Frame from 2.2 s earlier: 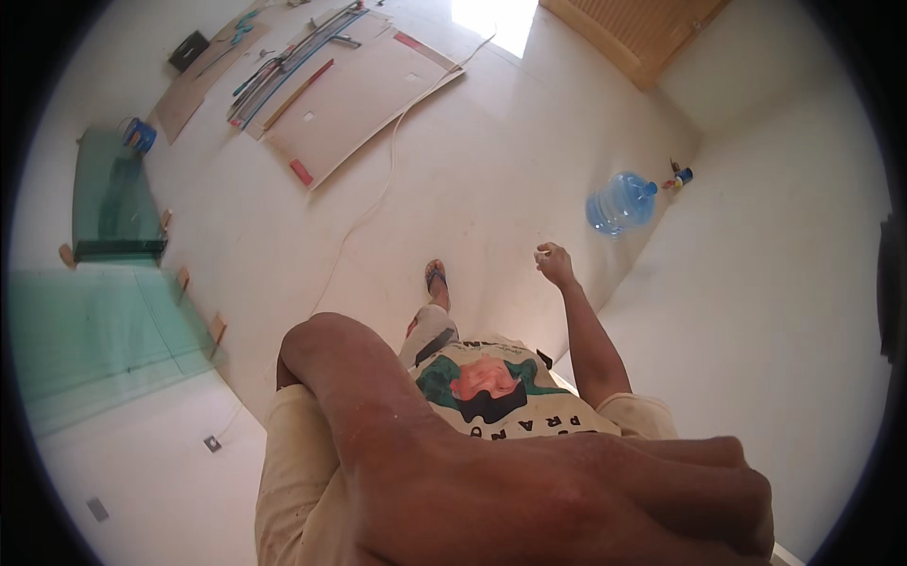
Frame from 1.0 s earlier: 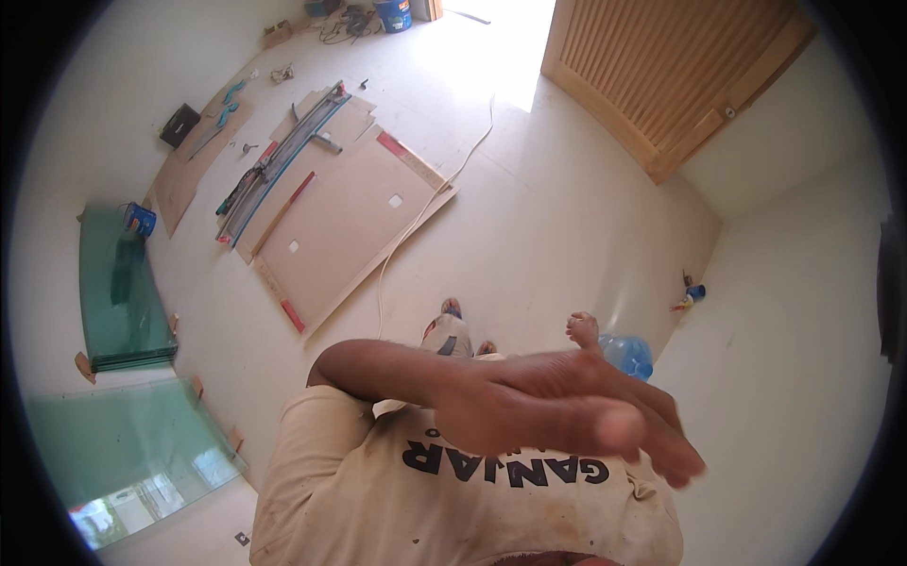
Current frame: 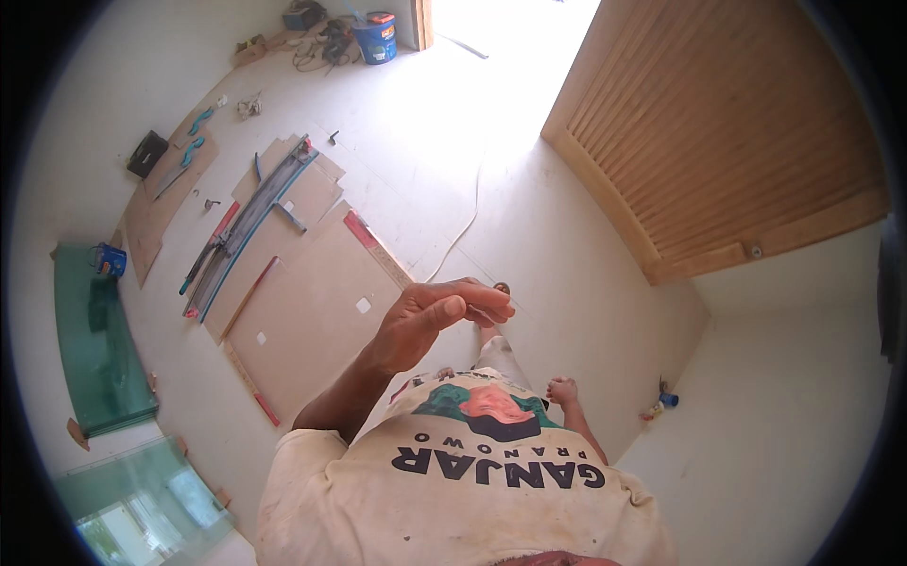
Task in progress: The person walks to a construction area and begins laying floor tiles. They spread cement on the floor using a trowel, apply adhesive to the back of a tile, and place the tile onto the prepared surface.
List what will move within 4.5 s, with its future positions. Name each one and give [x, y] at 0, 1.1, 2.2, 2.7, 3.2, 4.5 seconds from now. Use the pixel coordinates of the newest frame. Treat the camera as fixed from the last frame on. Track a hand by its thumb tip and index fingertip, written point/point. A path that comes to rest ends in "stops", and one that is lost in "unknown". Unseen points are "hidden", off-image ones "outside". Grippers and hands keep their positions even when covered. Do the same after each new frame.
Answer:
left hand: [455, 299]/[501, 305] outside [446, 45]/[443, 47] outside [527, 13]/[524, 15] [667, 65]/[664, 66]
right hand: [553, 382]/[550, 382] [550, 166]/[549, 170] [553, 65]/[553, 69] [554, 55]/[553, 60] [578, 58]/[577, 63] [646, 103]/[646, 105]

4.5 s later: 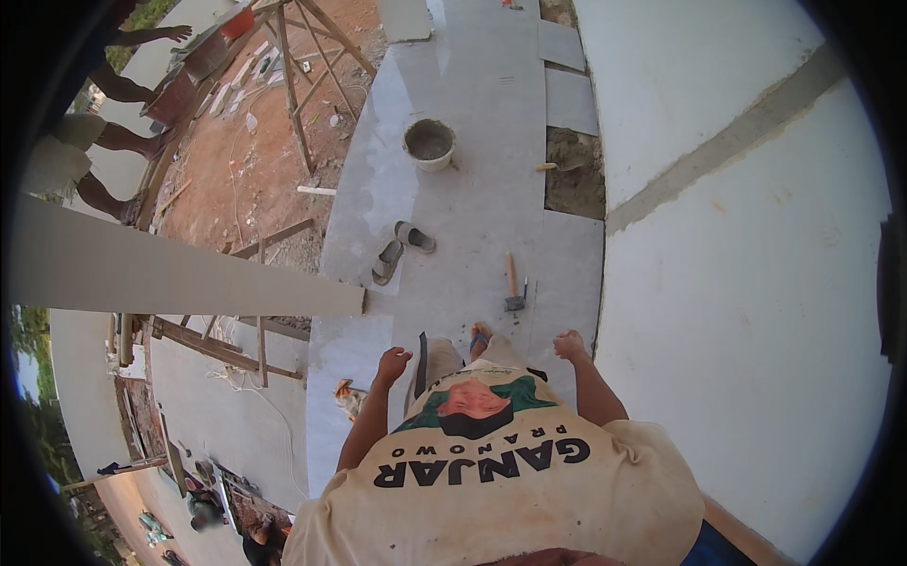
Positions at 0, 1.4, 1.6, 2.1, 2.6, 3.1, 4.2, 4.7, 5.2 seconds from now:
left hand: [417, 350]/[416, 352] outside outside [503, 9]/[502, 17] [506, 58]/[504, 62] [496, 52]/[496, 54] [571, 69]/[567, 72] [561, 80]/[560, 73] [560, 79]/[557, 76]
right hand: [566, 349]/[566, 347] [554, 207]/[550, 211] [562, 184]/[560, 188] [543, 177]/[542, 182] [541, 164]/[540, 168] [529, 121]/[528, 126] [552, 134]/[551, 138] [562, 136]/[565, 142] [560, 142]/[563, 146]

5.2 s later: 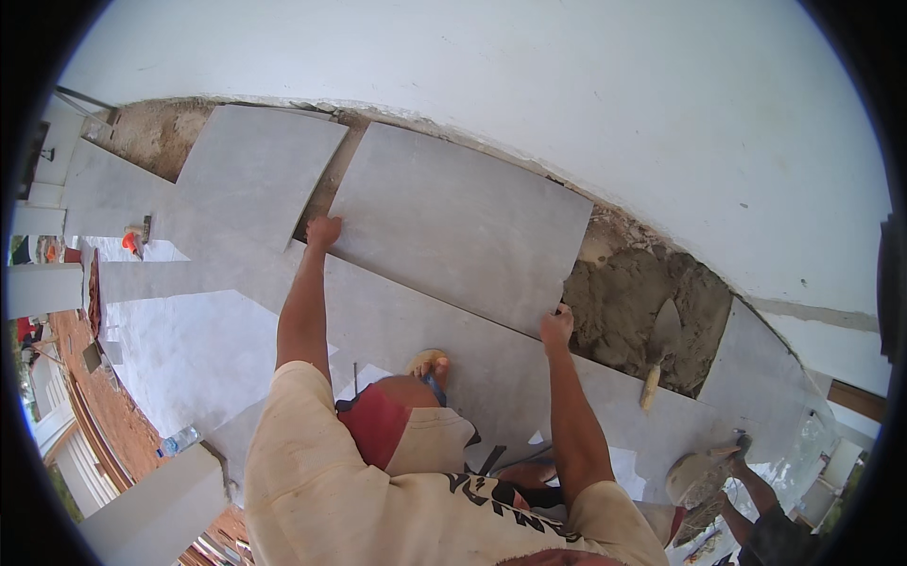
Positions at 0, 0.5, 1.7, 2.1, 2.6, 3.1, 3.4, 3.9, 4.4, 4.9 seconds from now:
large gray floor tile: [458, 224] [459, 229] [449, 234] [436, 233] [444, 196] [467, 142] [458, 139] [435, 119] [440, 126] [453, 117]
wooden-handled trowel: [662, 347] [662, 347] [662, 347] [662, 347] [662, 347] [662, 347] [662, 347] [655, 328] [677, 339] [746, 494]
left hand: [339, 221]/[324, 221] [337, 221]/[323, 225] [321, 198]/[315, 208] [292, 196]/[284, 206] [277, 135]/[266, 152] [286, 65]/[291, 84] [283, 61]/[288, 82] [280, 58]/[284, 74] [380, 123]/[366, 130] [527, 197]/[516, 195]
right hand: [550, 314]/[552, 307] [558, 313]/[560, 309] [572, 306]/[568, 306] [576, 299]/[569, 302] [608, 241]/[598, 244] [639, 164]/[613, 182] [645, 248]/[643, 259] [648, 373]/[653, 374] [666, 378]/[671, 379] [722, 498]/[727, 505]

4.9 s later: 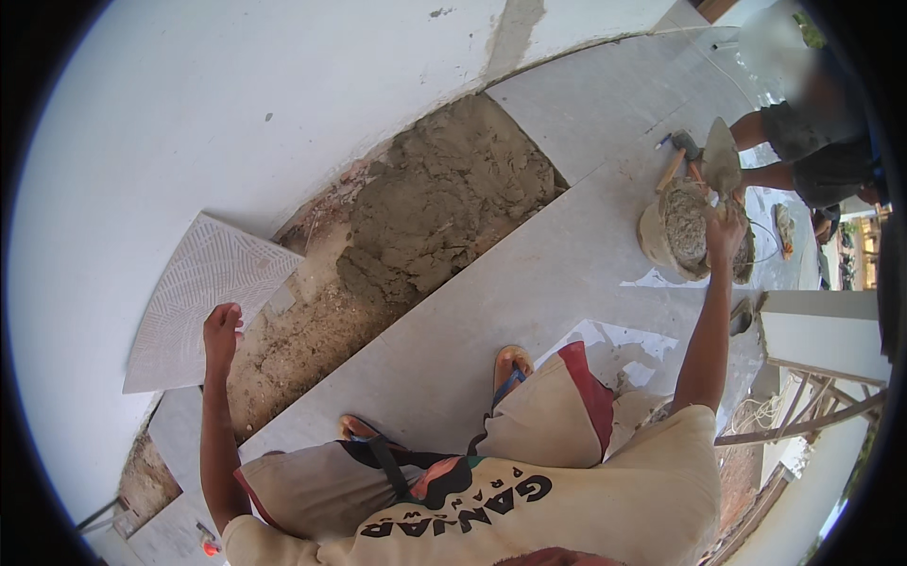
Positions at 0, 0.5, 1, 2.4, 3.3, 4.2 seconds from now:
wooden-handled trowel: [721, 170] [695, 170] [665, 212] [347, 211] [416, 198] [315, 298]
cement bucket with wire handle: [679, 231] [674, 231] [555, 287] [313, 293] [318, 265] [284, 355]
left hand: [231, 313]/[235, 314] [291, 318]/[288, 320] [365, 298]/[373, 313] [270, 305]/[275, 304] [267, 266]/[267, 241] [247, 366]/[254, 356]
right hand: [705, 206]/[720, 202] [702, 206]/[697, 208] [660, 227]/[657, 236] [374, 223]/[376, 227] [432, 204]/[426, 203] [332, 313]/[338, 314]

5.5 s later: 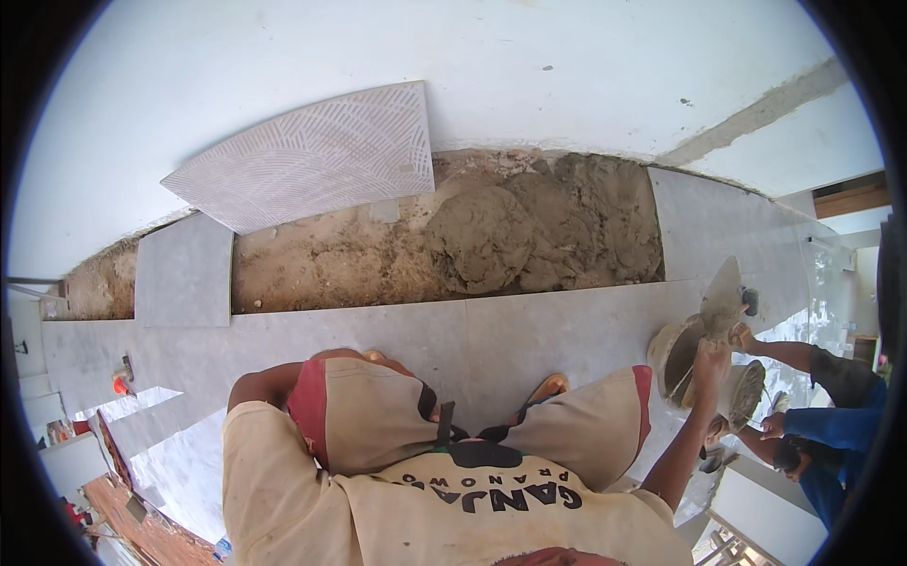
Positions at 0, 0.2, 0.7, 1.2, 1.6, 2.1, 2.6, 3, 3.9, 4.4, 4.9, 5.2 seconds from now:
wooden-handled trowel: [720, 308] [615, 253] [489, 232] [498, 205] [507, 182] [524, 206] [514, 202] [504, 203] [530, 190] [554, 185] [527, 244] [553, 189]
cement bucket with wire handle: [685, 362] [700, 349] [700, 349] [700, 349] [700, 349] [700, 349] [700, 349] [700, 349] hidden hidden hidden hidden
left hand: [453, 399]/[456, 402] [443, 404]/[446, 403] [443, 329]/[451, 326] [460, 267]/[457, 273] [482, 278]/[470, 283] [497, 255]/[489, 270] [528, 235]/[534, 250] [515, 245]/[513, 264] [441, 292]/[432, 288] [416, 297]/[409, 293] [424, 303]/[409, 301] [434, 307]/[417, 303]
right hand: [707, 333]/[715, 333] [615, 300]/[621, 304] [514, 248]/[524, 246] [518, 229]/[529, 236] [515, 199]/[525, 206] [534, 221]/[534, 237] [531, 247]/[522, 241] [518, 265]/[519, 244] [543, 220]/[553, 213] [564, 209]/[574, 210] [552, 280]/[564, 272] [567, 216]/[581, 213]

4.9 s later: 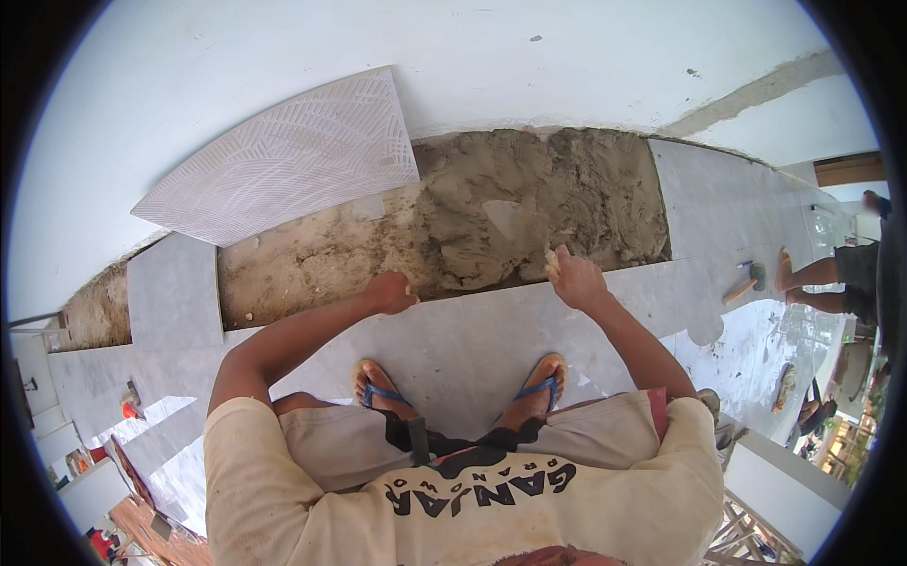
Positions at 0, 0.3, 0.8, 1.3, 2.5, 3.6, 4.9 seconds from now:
wooden-handled trowel: [522, 231] [546, 168] [567, 162] [561, 188] [476, 204] [584, 161] [585, 156]
left hand: [417, 301]/[401, 300] [427, 306]/[409, 303] [420, 450]/[427, 449] [415, 451]/[411, 441] outside outside outside
right hand: [552, 269]/[564, 259] [563, 198]/[578, 193] [576, 185]/[590, 187] [570, 215]/[575, 229] [509, 236]/[524, 227] [595, 186]/[609, 189] [605, 180]/[617, 183]

